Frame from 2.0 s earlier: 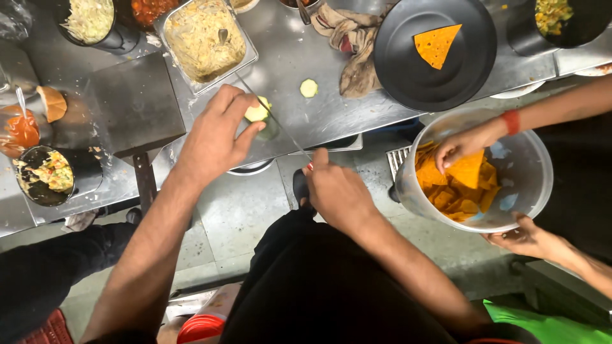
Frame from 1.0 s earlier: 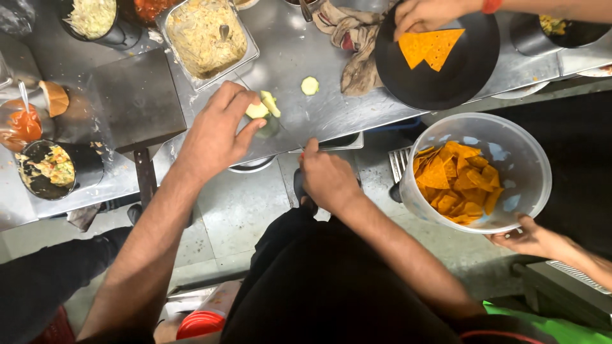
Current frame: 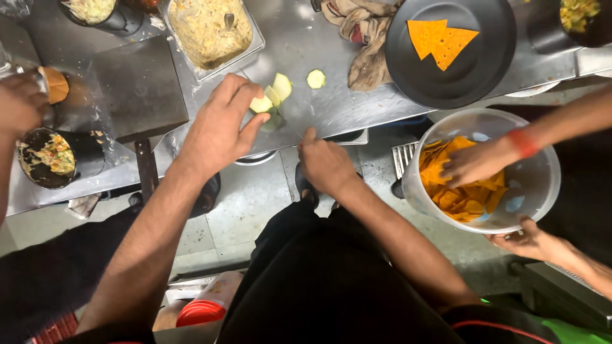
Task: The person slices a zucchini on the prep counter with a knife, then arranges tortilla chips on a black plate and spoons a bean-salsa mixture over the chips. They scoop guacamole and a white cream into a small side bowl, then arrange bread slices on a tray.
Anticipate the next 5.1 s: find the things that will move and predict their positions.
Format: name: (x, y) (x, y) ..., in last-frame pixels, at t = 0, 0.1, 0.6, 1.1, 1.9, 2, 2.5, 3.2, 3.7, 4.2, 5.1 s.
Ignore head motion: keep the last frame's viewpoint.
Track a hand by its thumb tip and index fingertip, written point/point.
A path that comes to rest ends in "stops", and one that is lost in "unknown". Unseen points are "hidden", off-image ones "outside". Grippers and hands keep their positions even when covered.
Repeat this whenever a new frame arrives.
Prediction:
zucchini: (267, 111) (267, 111) (268, 109) (260, 109) (231, 134) (218, 144) (163, 169) (206, 107) (230, 96) (220, 110) (223, 106)
red-handled knife: hidden hidden hidden hidden (301, 123) (283, 117) (250, 101) (274, 111) (264, 115) (271, 120) (243, 118)
left hand: (267, 119)/(261, 93) (267, 119)/(260, 94) (265, 117)/(259, 91) (258, 116)/(252, 90) (225, 147)/(187, 115) (207, 159)/(168, 128) (115, 168)/(107, 119) (214, 123)/(192, 97) (233, 116)/(222, 97) (224, 124)/(203, 110) (227, 120)/(214, 98)
right hand: (303, 147)/(313, 143) (301, 145)/(312, 143) (301, 148)/(311, 142) (305, 153)/(311, 143) (319, 149)/(326, 141) (313, 147)/(317, 135) (281, 132)/(282, 114) (295, 141)/(305, 137) (291, 144)/(299, 140) (292, 143)/(302, 138) (275, 149)/(283, 138)

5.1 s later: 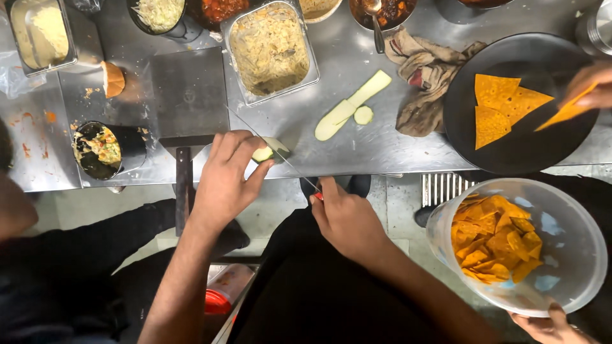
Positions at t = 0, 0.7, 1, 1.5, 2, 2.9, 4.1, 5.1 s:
zucchini: (270, 151) (268, 151) (268, 151) (267, 153) (265, 154) (263, 154) (251, 159) (204, 157)
red-handled knife: (287, 162) (278, 155) (279, 155) (277, 155) (274, 154) (274, 153) (307, 174) (322, 133)
left hand: (271, 164)/(263, 144) (270, 163)/(262, 143) (270, 164)/(262, 142) (269, 164)/(260, 144) (266, 163)/(257, 144) (263, 164)/(253, 145) (251, 167)/(224, 138) (188, 175)/(152, 160)
right hand: (313, 199)/(324, 190) (308, 193)/(321, 191) (306, 190)/(319, 188) (299, 180)/(311, 179) (292, 175)/(302, 171) (291, 172)/(299, 169) (330, 202)/(340, 198) (353, 163)/(352, 145)

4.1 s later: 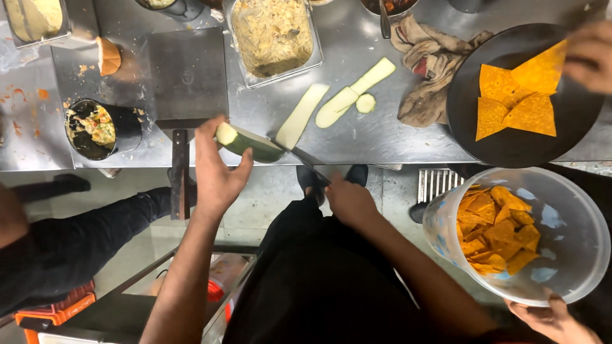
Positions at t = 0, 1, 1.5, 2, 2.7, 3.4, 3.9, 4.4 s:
zucchini: (249, 143) (187, 142) (226, 134) (226, 140) (213, 153) stops
red-handled knife: (304, 161) (305, 120) (287, 93) stops
long zucchini slice with green skin: (355, 92) (355, 92) (355, 92) (355, 92) (355, 92) (307, 120) (295, 124) (278, 131)
long pale zucchini slice: (301, 116) (301, 116) (301, 116) (285, 132) (229, 152) (0, 178) outside outside
left hand: (249, 151)/(222, 119) (184, 157)/(146, 141) (237, 167)/(207, 149) (232, 175)/(202, 148) (245, 155)/(247, 149) (60, 163)/(51, 161) (76, 155)/(58, 154) (261, 168)/(266, 153)
right hand: (327, 189)/(337, 185) (353, 149)/(353, 131) (303, 127)/(293, 111) (280, 143)/(270, 136) (317, 124)/(301, 112) (294, 132)/(288, 119) (296, 130)/(286, 115) (284, 134)/(281, 120)

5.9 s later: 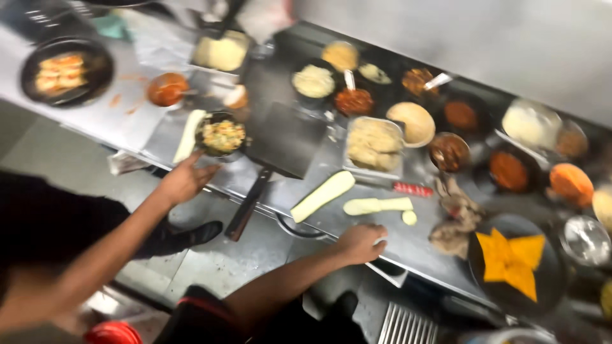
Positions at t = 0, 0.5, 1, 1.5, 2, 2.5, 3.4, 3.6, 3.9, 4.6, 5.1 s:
zucchini: (322, 197) (322, 197) (322, 197) (322, 197) (311, 199) (279, 157) (300, 148) stops
long zucchini slice with green skin: (378, 205) (378, 205) (378, 205) (378, 205) (363, 226) (380, 231) (423, 259) (418, 279) (408, 266) (418, 315) (405, 294)
round zucchini end piece: (409, 218) (409, 218) (409, 218) (409, 218) (409, 218) (409, 218) (409, 218) (409, 218) (402, 229) (386, 253) (375, 270)
left hand: (384, 246)/(383, 239) (363, 253)/(358, 243) (247, 209)/(239, 195) (342, 267)/(346, 253) (311, 220)/(298, 196) (286, 174)/(268, 160) (385, 233)/(395, 228) (377, 227)/(380, 221) (373, 240)/(384, 232) (393, 282)/(404, 286) (400, 270)/(414, 265)

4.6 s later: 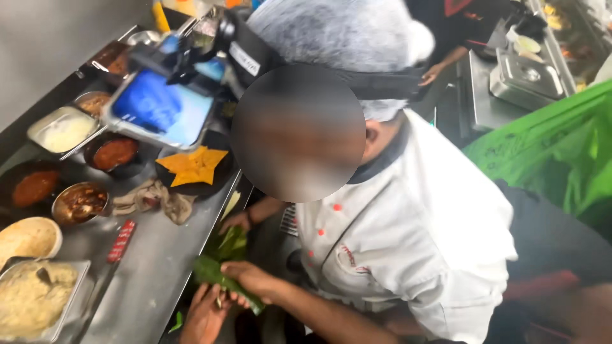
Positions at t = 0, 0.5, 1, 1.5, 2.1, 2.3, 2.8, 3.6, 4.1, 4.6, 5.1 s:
long zucchini slice with green skin: (228, 283) (188, 324) outside (182, 327) (250, 280) (270, 248) (304, 267) hidden hidden hidden hidden
round zucchini end piece: (170, 323) (185, 331) hidden hidden (236, 304) (253, 301) (280, 272) hidden hidden hidden hidden
left hand: (216, 288)/(222, 275) (193, 291)/(194, 272) (186, 304)/(193, 300) (208, 313)/(219, 301) (243, 304)/(243, 297) (251, 311)/(252, 304) (275, 290)/(271, 280) (331, 302)/(322, 295) (296, 275)/(294, 275) (317, 210)/(314, 217) (312, 208)/(308, 212)
right hand: (223, 268)/(216, 279) (203, 271)/(204, 305) (186, 299)/(199, 330) (216, 320)/(219, 297) (264, 285)/(262, 292) (273, 248)/(269, 254) (284, 295)/(272, 285) unknown

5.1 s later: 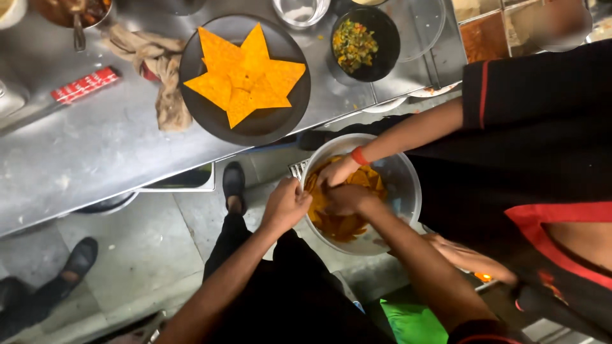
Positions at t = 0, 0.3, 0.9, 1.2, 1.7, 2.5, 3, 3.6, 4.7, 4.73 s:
handful of tortilla chips: hidden hidden hidden hidden hidden (351, 184) (341, 179) (326, 178) (176, 83) (176, 83)
single tortilla chip: hidden hidden hidden hidden hidden (372, 200) (371, 199) (341, 194) (281, 114) (278, 115)
left hand: (307, 196)/(298, 195) (308, 199)/(299, 192) (307, 207)/(298, 197) (305, 206)/(294, 198) (300, 207)/(291, 204) (357, 190)/(358, 177) (335, 185)/(333, 173) (332, 196)/(330, 171) (179, 91)/(182, 71) (178, 91)/(180, 71)
right hand: (324, 219)/(328, 201) (337, 187)/(338, 175) (314, 176)/(303, 167) (319, 178)/(305, 168) (343, 195)/(337, 181) (370, 206)/(372, 185) (375, 204)/(377, 196) (350, 174)/(346, 173) (285, 134)/(295, 131) (283, 135)/(294, 132)

